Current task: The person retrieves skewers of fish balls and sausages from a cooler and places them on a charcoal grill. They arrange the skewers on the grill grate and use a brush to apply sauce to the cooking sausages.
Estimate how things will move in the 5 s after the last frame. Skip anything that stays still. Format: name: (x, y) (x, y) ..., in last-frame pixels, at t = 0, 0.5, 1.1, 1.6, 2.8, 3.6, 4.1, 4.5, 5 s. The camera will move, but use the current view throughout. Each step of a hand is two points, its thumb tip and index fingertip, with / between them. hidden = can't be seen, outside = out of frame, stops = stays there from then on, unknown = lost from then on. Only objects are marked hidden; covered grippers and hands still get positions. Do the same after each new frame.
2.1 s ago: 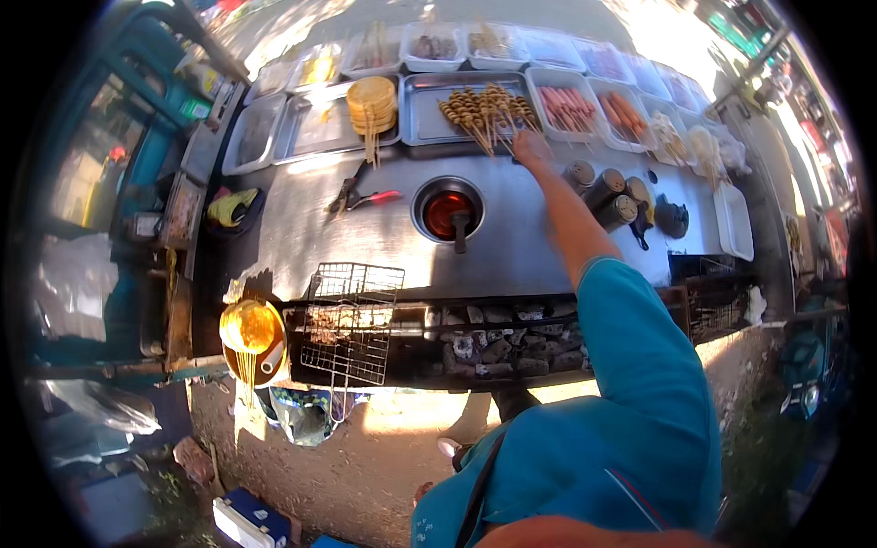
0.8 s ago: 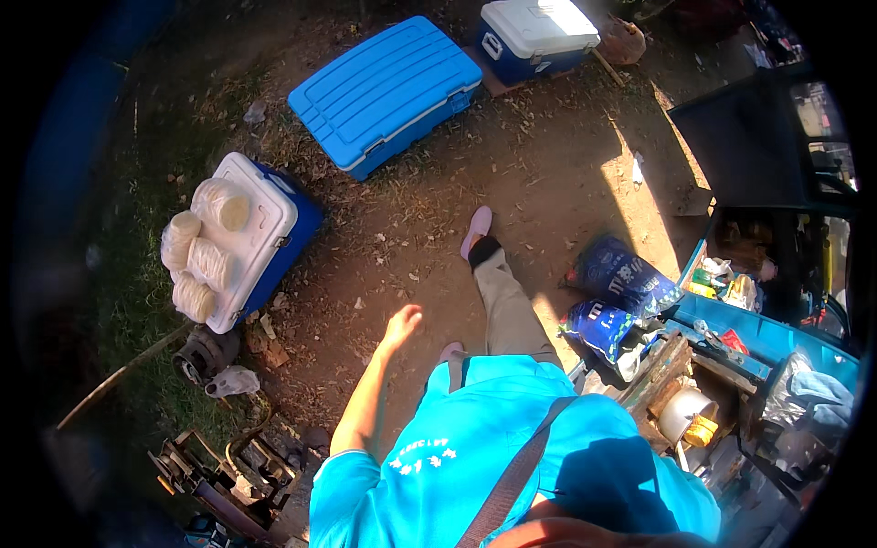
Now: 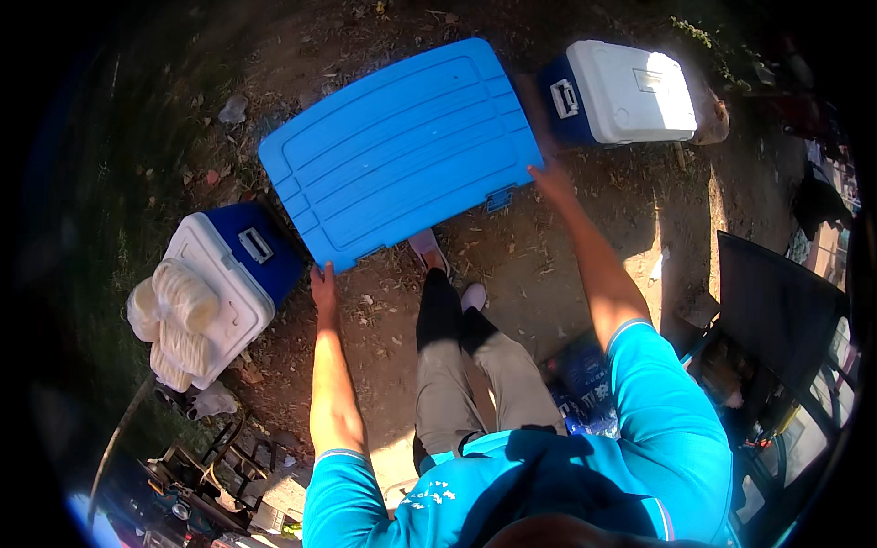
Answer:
large blue cooler lid with white underside: (400, 148) (408, 152) (292, 84) (348, 51) stops
plastic bag of yellow and white skewers: hidden hidden (386, 142) (386, 142) (364, 208) (383, 266) (370, 276) (380, 278) (369, 264)
left hand: (328, 260)/(317, 261) (259, 277)/(255, 263) (176, 103)/(158, 101) (370, 213)/(360, 203) (409, 251)/(407, 257) (453, 314)/(448, 314) (439, 316)/(434, 318) (449, 318)/(441, 317) (437, 304)/(433, 307)
right hand: (529, 166)/(541, 157) (616, 116)/(595, 120) (454, 179)/(459, 146) (485, 145)/(484, 142) (468, 203)/(458, 199) (406, 166)/(407, 162) (397, 183)/(394, 177) (382, 164)/(382, 154) (393, 172)/(393, 171)

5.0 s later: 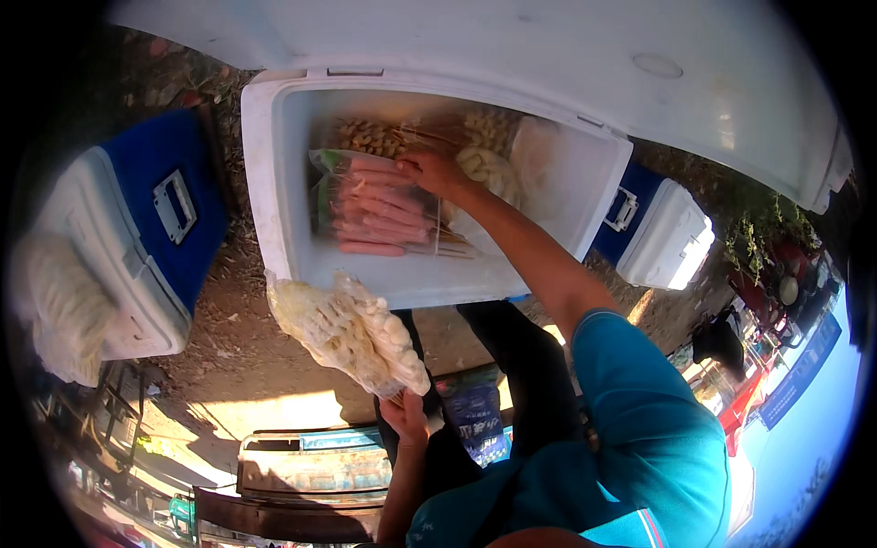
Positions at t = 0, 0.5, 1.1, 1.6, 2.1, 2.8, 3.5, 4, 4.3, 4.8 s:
plastic bag of yellow and white skewers: (349, 333) (331, 335) (337, 330) (347, 318) (355, 319) (338, 333) (335, 333) stops
small white plastic bag of food: (537, 153) (537, 153) (537, 153) (537, 153) (532, 150) (528, 197) hidden hidden hidden hidden
left hand: (406, 386)/(396, 381) (396, 387)/(402, 383) (406, 383)/(395, 372) (412, 380)/(403, 363) (410, 370)/(403, 360) (400, 372)/(395, 362) (406, 372)/(399, 361) (405, 365)/(400, 356) (406, 368)/(400, 358) (409, 372)/(401, 361)
right hand: (401, 170)/(400, 163) (406, 135)/(416, 135) (413, 123)/(418, 102) (462, 147)/(468, 122) (515, 186)/(550, 166) (546, 217)/(547, 209) (453, 140)/(444, 130) (482, 164)/(491, 162) (504, 177)/(518, 176) (441, 133)/(437, 120)

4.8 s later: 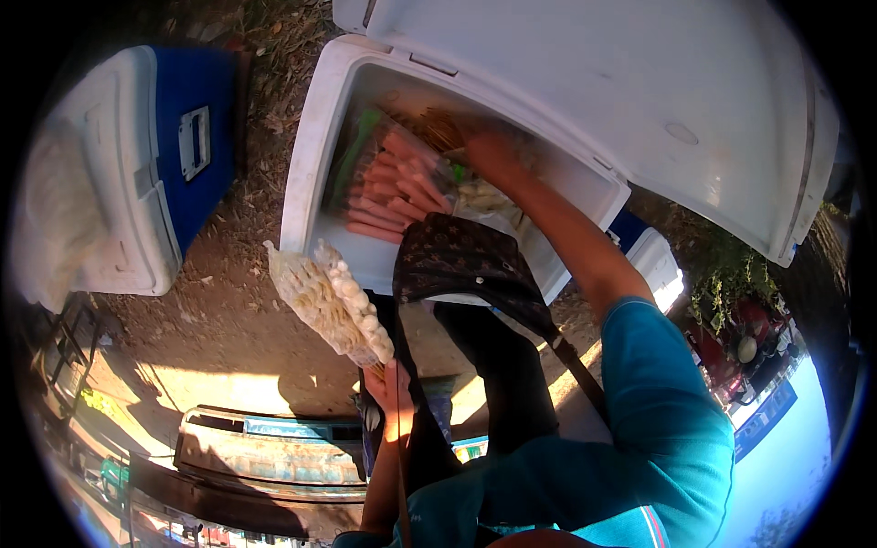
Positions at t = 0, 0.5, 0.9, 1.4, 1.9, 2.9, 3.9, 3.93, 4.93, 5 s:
plastic bag of yellow and white skewers: (329, 301) (320, 302) (321, 304) (319, 302) (318, 302) (352, 306) (521, 199) (526, 198) (522, 183) (522, 183)
bunch of pale spiral skewers: (508, 148) (508, 148) (501, 151) (491, 155) (492, 162) (456, 175) (620, 365) (619, 363) (599, 349) (599, 348)
left hand: (391, 361)/(384, 349) (386, 359)/(385, 347) (389, 362)/(384, 354) (386, 363)/(387, 350) (389, 361)/(389, 349) (399, 354)/(393, 344) (465, 244)/(465, 223) (472, 243)/(471, 222) (456, 227)/(462, 209) (453, 218)/(459, 206)
right hand: (465, 144)/(463, 131) (482, 187)/(480, 185) (464, 147)/(465, 126) (492, 155)/(491, 139) (513, 199)/(495, 180) (452, 153)/(461, 149) (660, 400)/(651, 397) (658, 400)/(648, 397) (640, 388)/(628, 386) (639, 386)/(628, 385)

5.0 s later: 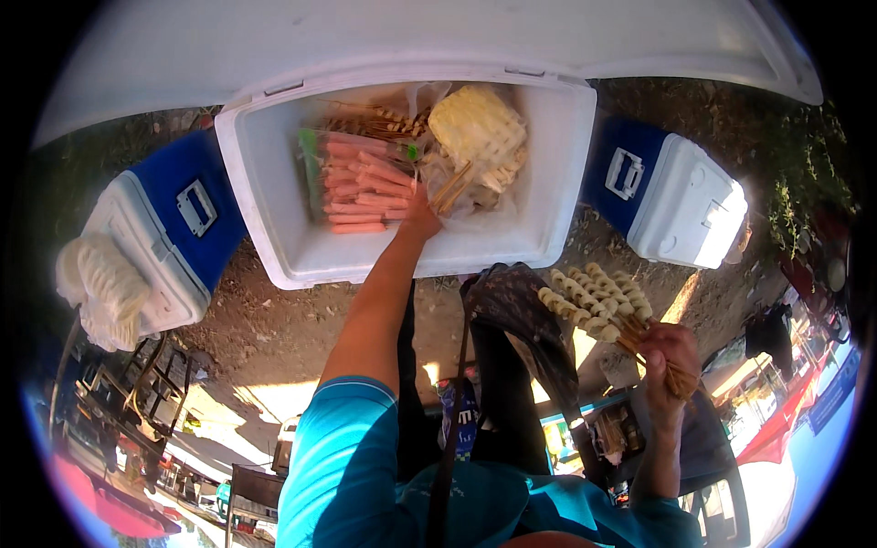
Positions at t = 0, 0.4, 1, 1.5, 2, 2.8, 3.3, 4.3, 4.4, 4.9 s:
bunch of pale spiral skewers: (596, 301) (594, 295) (597, 291) (573, 254) (334, 204) (220, 320) (223, 328) (226, 327) (228, 328) (217, 339)
bunch of pink sausage skewers: hidden hidden hidden hidden hidden hidden (404, 184) (410, 187) (409, 188) (479, 208)
left hand: (441, 191)/(448, 177) (459, 201)/(444, 169) (418, 201)/(405, 176) (414, 240)/(417, 239) (344, 281)/(390, 253) (278, 388)/(293, 363) (272, 387)/(283, 369) (274, 386)/(285, 369) (276, 385)/(287, 368) (268, 388)/(274, 377)
right hand: (653, 351)/(646, 348) (650, 346)/(643, 343) (653, 340)/(647, 339) (616, 324)/(613, 311) (380, 336)/(375, 328) (443, 212)/(440, 201) (449, 211)/(446, 186) (445, 214)/(451, 192) (442, 213)/(448, 192) (518, 234)/(530, 226)

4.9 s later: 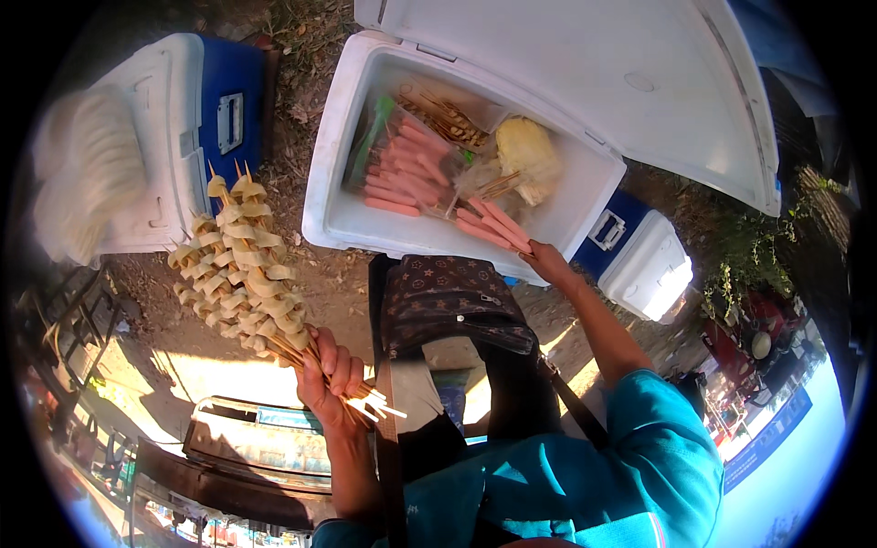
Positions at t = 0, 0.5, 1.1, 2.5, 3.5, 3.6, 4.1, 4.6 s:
large blue cooler lid with white underside: (596, 82) (596, 82) (586, 52) (554, 12) (469, 326) stops
bunch of pale spiral skewers: (244, 271) (166, 378) (319, 516) (387, 498) (356, 543) (365, 547) (332, 532) outside
bunch of pink sausage skewers: (493, 225) (645, 223) (654, 7) outside (261, 519) (269, 522) (256, 504) (232, 534)
left hand: (299, 346)/(312, 334) (226, 413)/(229, 401) (355, 506)/(356, 503) (405, 481)/(413, 480) (370, 534)/(371, 530) (374, 540)/(375, 537) (334, 523)/(336, 522) outside
right hand: (520, 256)/(529, 252) (647, 286)/(642, 266) (686, 77)/(681, 59) (672, 28)/(658, 1) (313, 534)/(319, 526) (317, 535)/(323, 529) (268, 508)/(271, 504) (231, 530)/(232, 526)

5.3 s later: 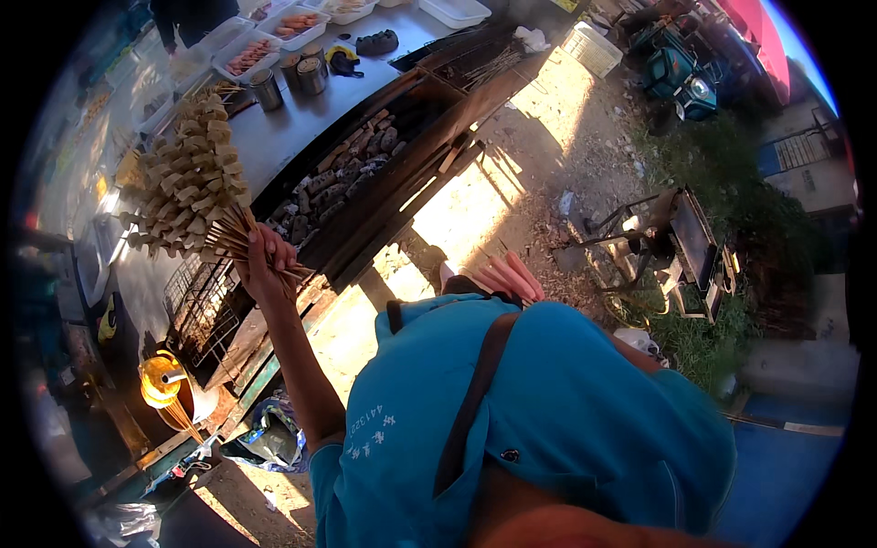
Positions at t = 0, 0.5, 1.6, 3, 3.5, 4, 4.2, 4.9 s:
bunch of pale spiral skewers: (189, 185) (241, 269) (172, 328) (198, 316) stops
bunch of pink sausage skewers: (510, 278) (403, 171) (363, 175) (350, 189) (335, 208) (321, 226) (316, 219) (271, 334)
flat wooden stick: hidden hidden (452, 159) (452, 159) (452, 159) (465, 166) (479, 163) (279, 202)
left hand: (248, 232)/(260, 238) (312, 302)/(323, 310) (242, 358)/(245, 357) (233, 371)/(246, 361) (333, 313)/(355, 300) (368, 250)/(373, 241) (370, 243)/(372, 235) (334, 348)/(338, 334)
right hand: (532, 291)/(516, 265) (441, 208)/(445, 217) (389, 203)/(392, 213) (377, 220)/(381, 214) (440, 190)/(441, 195) (450, 179)/(453, 186) (478, 185)/(476, 190) (309, 207)/(296, 200)

